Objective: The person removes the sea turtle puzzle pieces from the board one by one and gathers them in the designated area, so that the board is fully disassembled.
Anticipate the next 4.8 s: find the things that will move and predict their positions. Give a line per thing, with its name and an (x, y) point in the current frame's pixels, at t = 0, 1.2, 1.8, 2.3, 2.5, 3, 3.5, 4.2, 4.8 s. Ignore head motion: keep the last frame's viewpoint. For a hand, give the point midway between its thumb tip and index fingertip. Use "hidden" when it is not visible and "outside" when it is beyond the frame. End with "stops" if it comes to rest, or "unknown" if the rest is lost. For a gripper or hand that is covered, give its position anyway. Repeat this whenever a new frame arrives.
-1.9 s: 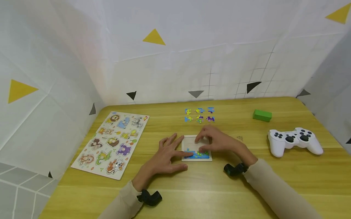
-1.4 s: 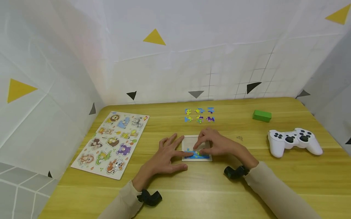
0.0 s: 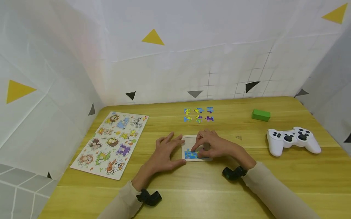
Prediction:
blue corner puzzle piece: (188, 155) (189, 155) (189, 154) (189, 154) (189, 154) (192, 145) (193, 135) (191, 130) (190, 131)
right hand: (198, 154) (195, 153) (194, 153) (193, 152) (193, 151) (197, 141) (197, 132) (194, 127) (193, 128)

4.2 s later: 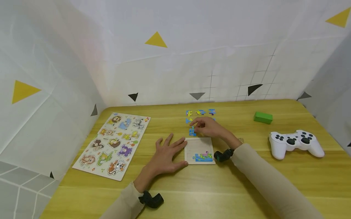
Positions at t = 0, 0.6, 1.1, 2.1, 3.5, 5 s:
right hand: (196, 128) (195, 130) (194, 133) (192, 130) (204, 134) (203, 155)

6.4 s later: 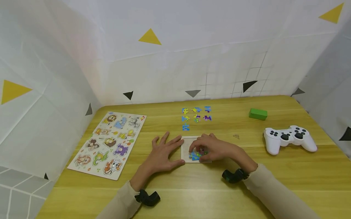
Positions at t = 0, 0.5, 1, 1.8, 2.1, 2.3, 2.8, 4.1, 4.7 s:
blue and green edge puzzle piece: (195, 156) (195, 157) (194, 155) (197, 147) (200, 142) (201, 139) (199, 131) (197, 128) (197, 127)
right hand: (198, 158) (198, 158) (197, 157) (200, 148) (203, 142) (203, 139) (202, 132) (200, 129) (200, 128)

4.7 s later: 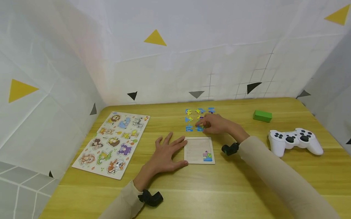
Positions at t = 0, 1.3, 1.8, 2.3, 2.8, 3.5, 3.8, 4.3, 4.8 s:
right hand: (203, 129) (208, 146) (208, 155) (209, 159) stops

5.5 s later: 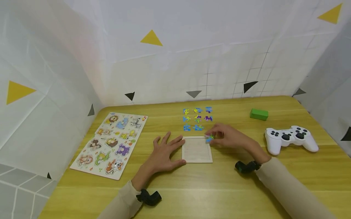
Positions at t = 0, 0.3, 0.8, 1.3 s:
blue, green and pink corner puzzle piece: (209, 139) (210, 131) (210, 129) hidden
right hand: (211, 140) (212, 134) (212, 130) unknown

